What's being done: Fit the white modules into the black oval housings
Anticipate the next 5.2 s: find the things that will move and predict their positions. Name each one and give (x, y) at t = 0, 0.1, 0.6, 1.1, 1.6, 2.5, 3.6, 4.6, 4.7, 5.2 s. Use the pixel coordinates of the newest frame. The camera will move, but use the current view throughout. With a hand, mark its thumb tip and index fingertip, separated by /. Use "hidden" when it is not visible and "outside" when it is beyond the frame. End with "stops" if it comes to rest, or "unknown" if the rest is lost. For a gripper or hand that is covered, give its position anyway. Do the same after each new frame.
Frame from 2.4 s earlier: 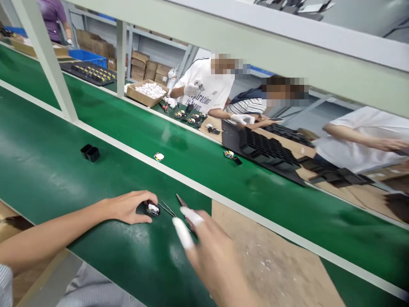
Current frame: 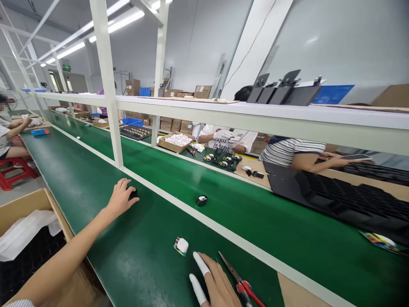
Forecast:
black oval housing: (134, 194) (133, 194) (176, 232) (175, 236) (173, 237) (172, 237) (175, 242) (174, 249) (173, 249) (176, 251)
white module with small circuit board: (181, 246) (181, 246) (190, 251) (190, 252) (189, 256) (189, 256) (199, 256) (203, 255) stops
thin metal tweezers: hidden hidden hidden hidden hidden (226, 266) (236, 284) stops
left hand: (138, 197)/(136, 192) (136, 196)/(134, 195) (179, 236)/(178, 237) (183, 241)/(181, 240) (181, 244)/(185, 226) (180, 245)/(184, 227) (175, 253)/(189, 231) (180, 266)/(190, 234) (179, 263)/(190, 244) (182, 263)/(191, 240)
right hand: (202, 278)/(194, 257) (192, 265)/(190, 244) (198, 263)/(188, 241) (196, 262)/(189, 242) (190, 266)/(190, 245) (242, 290)/(229, 281) (205, 267)/(205, 244) (209, 270)/(213, 245) stops

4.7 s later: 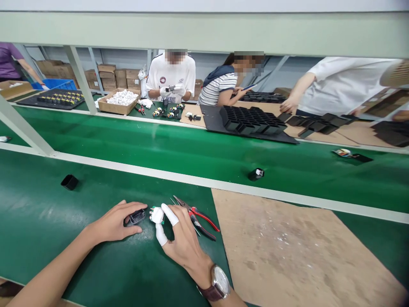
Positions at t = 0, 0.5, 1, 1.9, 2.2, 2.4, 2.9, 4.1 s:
black oval housing: (135, 217) (138, 218) (138, 217) (141, 220) (141, 221) (142, 222) (143, 220) (142, 216)
white module with small circuit board: (157, 215) (158, 214) (155, 219) (152, 222) (152, 222) (152, 222) (146, 219) (143, 213)
thin metal tweezers: (186, 218) (186, 218) (186, 218) (186, 218) (186, 218) (186, 218) (186, 218) (167, 216)
left hand: (140, 228)/(148, 206) (143, 227)/(147, 203) (147, 228)/(148, 207) (148, 227)/(152, 211) (149, 227)/(153, 211) (150, 228)/(153, 211) (151, 229)/(154, 210) (142, 219)/(150, 207)
right hand: (164, 221)/(162, 203) (165, 221)/(162, 202) (163, 225)/(160, 207) (158, 228)/(155, 207) (158, 228)/(155, 206) (158, 228)/(154, 208) (150, 231)/(148, 223) (178, 222)/(165, 217)

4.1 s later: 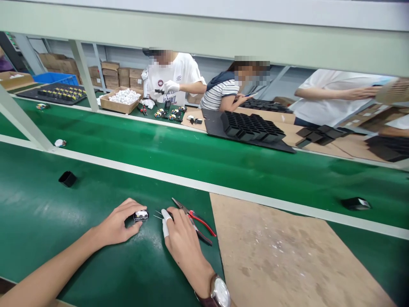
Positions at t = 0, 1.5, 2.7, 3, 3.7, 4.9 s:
black oval housing: (140, 217) (145, 221) stops
white module with small circuit board: (141, 214) (146, 219) stops
thin metal tweezers: (165, 218) (157, 222) hidden hidden (163, 216) (160, 218)
left hand: (140, 220)/(149, 208) (144, 225)/(150, 203) (145, 229)/(152, 206) (144, 229)/(152, 206) (144, 230)/(151, 205) (142, 227)/(151, 205)
right hand: (175, 225)/(163, 218) (168, 231)/(160, 235) (164, 230)/(159, 239) (164, 232)/(157, 238) (175, 224)/(166, 223) (170, 225)/(161, 221)

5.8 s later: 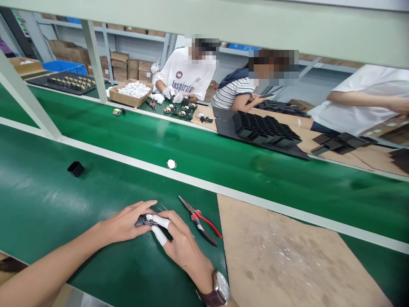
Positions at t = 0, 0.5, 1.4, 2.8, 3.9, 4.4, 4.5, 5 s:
black oval housing: (143, 220) (157, 216) (161, 174) (219, 176) stops
black oval housing: (75, 169) (75, 169) (75, 169) hidden (87, 176) hidden hidden hidden
white module with small circuit board: (149, 218) (153, 198) (159, 171) (212, 171) stops
white module with small circuit board: (171, 164) (171, 164) (171, 164) (248, 185) hidden hidden hidden (162, 218)
left hand: (150, 226)/(158, 203) (149, 214)/(149, 210) (142, 169)/(138, 162) (223, 181)/(226, 177) (92, 176)/(96, 169) (145, 197)/(151, 196) unknown
right hand: (158, 227)/(150, 215) (170, 218)/(167, 209) (152, 238)/(151, 234) (164, 214)/(166, 214) unknown

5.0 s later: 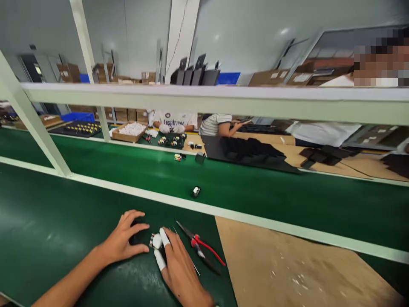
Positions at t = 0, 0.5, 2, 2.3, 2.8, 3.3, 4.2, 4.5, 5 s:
black oval housing: hidden hidden (135, 229) (135, 228) (143, 235) (145, 237) (146, 236) (145, 237) (147, 240)
left hand: (146, 248)/(149, 228) (150, 245)/(153, 240) (145, 247)/(148, 220) (140, 246)/(144, 215) (144, 245)/(149, 221) (145, 246)/(151, 221) (145, 247)/(151, 220) (146, 248)/(151, 221) (147, 252)/(153, 224)
right hand: (166, 253)/(158, 238) (165, 260)/(157, 245) (158, 248)/(158, 234) (159, 250)/(161, 228) (162, 249)/(158, 233) (161, 252)/(158, 231) (160, 252)/(159, 229) (159, 253)/(159, 229) (159, 255)/(155, 241)

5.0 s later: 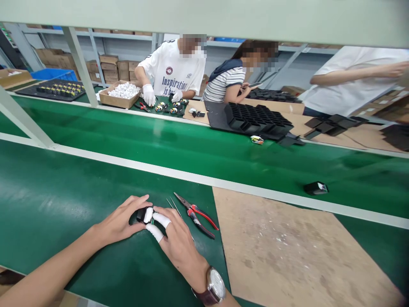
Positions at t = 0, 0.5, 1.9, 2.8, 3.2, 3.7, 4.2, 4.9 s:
thin metal tweezers: (181, 219) (181, 219) (163, 211) (158, 215) (158, 218) (160, 218) (161, 218) (159, 209)
right hand: (156, 225)/(152, 214) (149, 227)/(146, 217) (174, 220)/(164, 217) (168, 223)/(161, 226) (167, 225)/(163, 234) (169, 224)/(167, 235) (169, 224)/(165, 232) (168, 218)/(158, 208)

